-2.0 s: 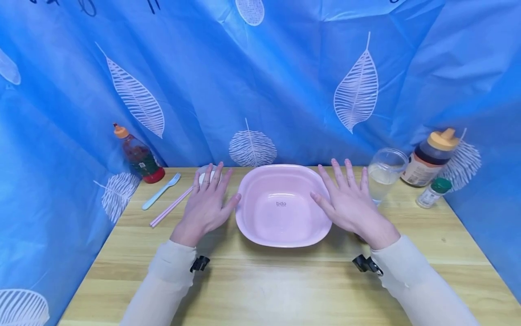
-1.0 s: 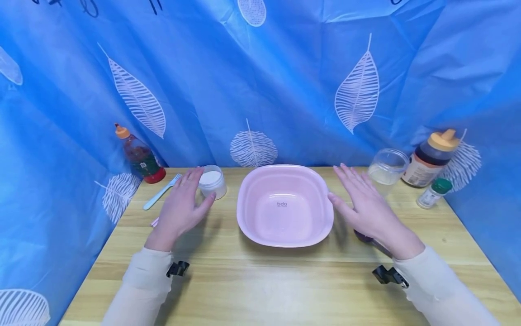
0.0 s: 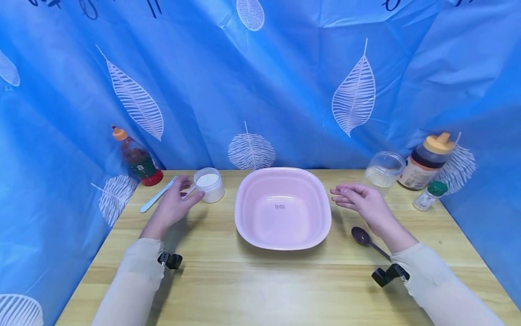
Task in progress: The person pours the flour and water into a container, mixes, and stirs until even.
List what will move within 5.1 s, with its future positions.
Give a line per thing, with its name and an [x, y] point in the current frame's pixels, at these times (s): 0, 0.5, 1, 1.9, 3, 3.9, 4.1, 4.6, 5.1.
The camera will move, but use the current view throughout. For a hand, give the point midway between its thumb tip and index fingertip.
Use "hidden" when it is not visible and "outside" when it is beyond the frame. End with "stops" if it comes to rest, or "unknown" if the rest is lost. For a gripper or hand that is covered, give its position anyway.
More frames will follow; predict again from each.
small clear plastic jar of flour: [209, 185] [209, 185] [209, 183] [210, 183] [209, 185] [210, 187] [212, 188] [221, 187] [231, 185]
left hand: [194, 184] [197, 182] [202, 180] [206, 182] [204, 183] [206, 187] [208, 187] [218, 188] [230, 188]
right hand: [341, 188] [334, 190] [331, 191] [327, 192] stops

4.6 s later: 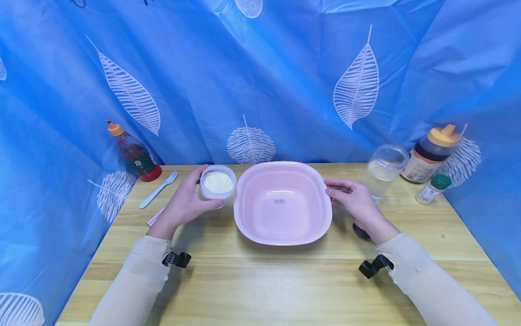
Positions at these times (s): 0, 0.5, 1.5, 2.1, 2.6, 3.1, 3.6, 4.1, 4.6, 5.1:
small clear plastic jar of flour: [218, 186] [227, 183] [243, 184] [249, 186] [252, 186] [253, 187] stops
left hand: [216, 184] [228, 185] [244, 185] [251, 187] [253, 187] [257, 189] [260, 190] stops

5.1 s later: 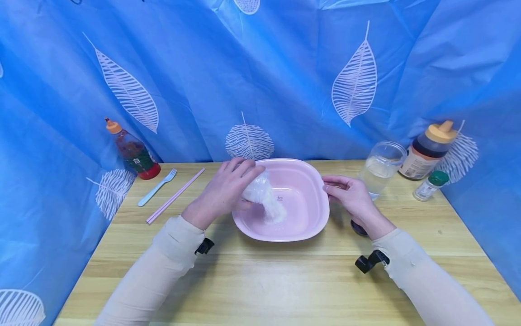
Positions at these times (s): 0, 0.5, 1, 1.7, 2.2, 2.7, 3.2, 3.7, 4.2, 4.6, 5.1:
small clear plastic jar of flour: [255, 186] [253, 183] [251, 179] [241, 174] [235, 173] [226, 171] [212, 169] [202, 170] [201, 175] [205, 175] [206, 176]
left hand: [261, 189] [254, 185] [252, 182] [242, 172] [234, 169] [223, 167] [208, 164] [197, 166] [197, 172] stops

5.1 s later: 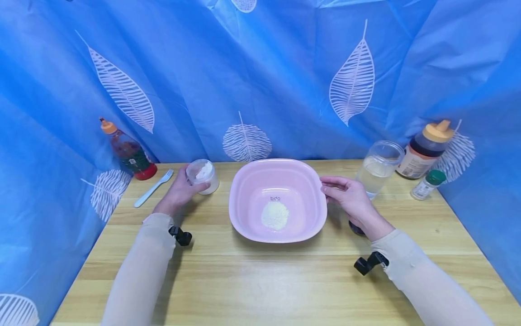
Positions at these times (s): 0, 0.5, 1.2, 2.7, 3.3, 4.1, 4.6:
left hand: [197, 174] [192, 178] [194, 175] [217, 188] [229, 188] [234, 189] [234, 189]
right hand: [323, 183] [323, 183] [323, 183] [357, 185] [388, 188] [385, 167] [377, 163]

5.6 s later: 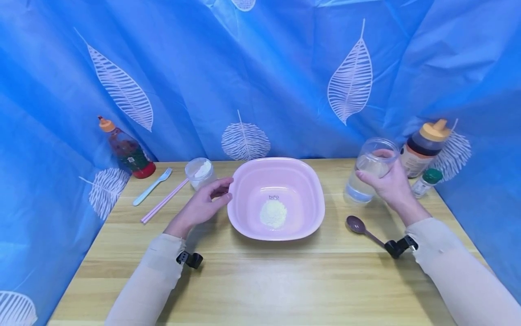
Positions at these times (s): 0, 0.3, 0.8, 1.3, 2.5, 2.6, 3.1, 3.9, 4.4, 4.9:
tall clear water cup: [371, 169] [368, 172] [360, 180] [353, 185] [339, 189] stops
right hand: [369, 161] [364, 165] [355, 175] [347, 181] [337, 191] stops

